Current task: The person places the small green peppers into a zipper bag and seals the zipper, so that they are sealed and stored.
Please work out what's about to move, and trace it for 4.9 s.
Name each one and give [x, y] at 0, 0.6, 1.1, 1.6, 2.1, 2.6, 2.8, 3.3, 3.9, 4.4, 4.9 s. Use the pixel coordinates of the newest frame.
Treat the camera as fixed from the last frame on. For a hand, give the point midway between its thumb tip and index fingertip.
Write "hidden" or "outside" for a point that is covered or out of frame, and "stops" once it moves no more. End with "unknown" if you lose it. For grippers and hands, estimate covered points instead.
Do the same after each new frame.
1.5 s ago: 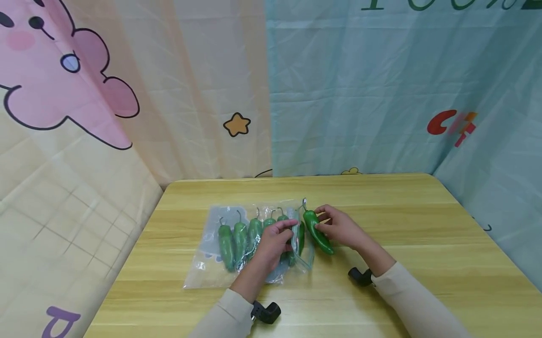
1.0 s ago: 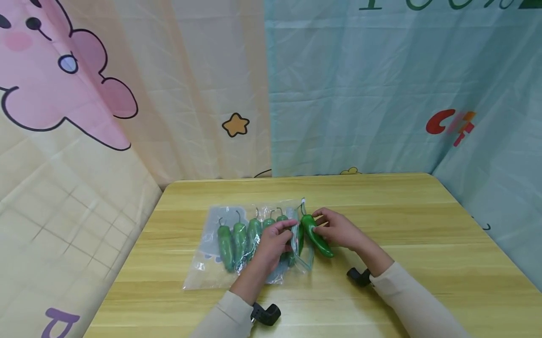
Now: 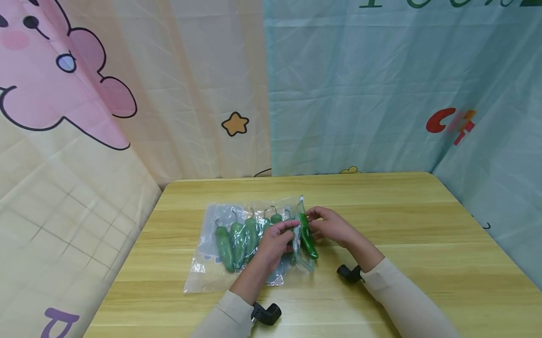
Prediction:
small green pepper: [307, 238] [303, 239] [297, 239] stops
left hand: [297, 231] [296, 231] [296, 230] [297, 231] [296, 231] [293, 226] [294, 226] [292, 228] [278, 201] [290, 196] [295, 193]
right hand: [305, 220] [307, 220] [303, 221] [305, 220] [305, 220] [313, 214] [316, 212] [315, 206] [312, 204] [308, 203] [305, 202]

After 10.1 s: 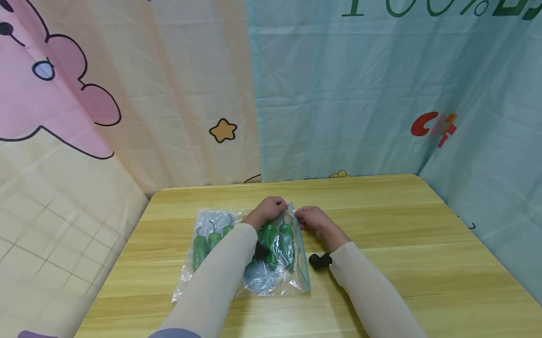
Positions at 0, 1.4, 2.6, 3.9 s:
right hand: [293, 215] [294, 219] [295, 222] [296, 225]

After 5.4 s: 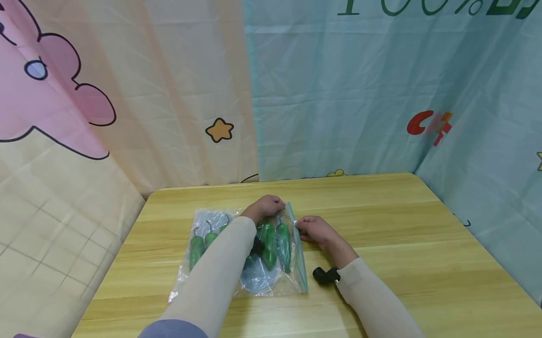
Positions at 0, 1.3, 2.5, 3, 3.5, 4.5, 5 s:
right hand: [294, 227] [294, 231] [296, 234] [296, 236] [296, 237] [297, 240] [297, 242]

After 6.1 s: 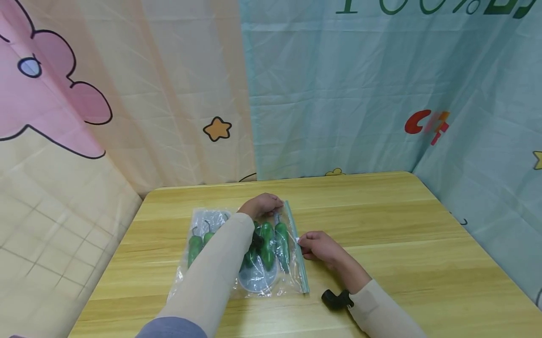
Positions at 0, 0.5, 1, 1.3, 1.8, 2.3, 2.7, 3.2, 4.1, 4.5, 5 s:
right hand: [296, 245] [297, 248] [297, 250] [298, 251] [299, 253] [298, 254] [299, 257] [300, 260] [302, 266] [303, 269] [304, 272]

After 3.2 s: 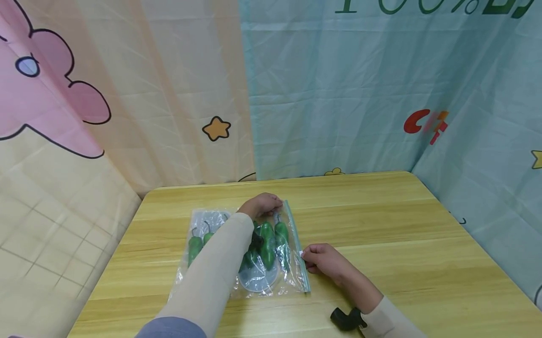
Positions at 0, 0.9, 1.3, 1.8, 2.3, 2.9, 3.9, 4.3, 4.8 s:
right hand: [300, 260] [302, 266] [303, 268] [304, 272] [303, 273] [305, 276] [306, 279] [307, 282] [308, 285]

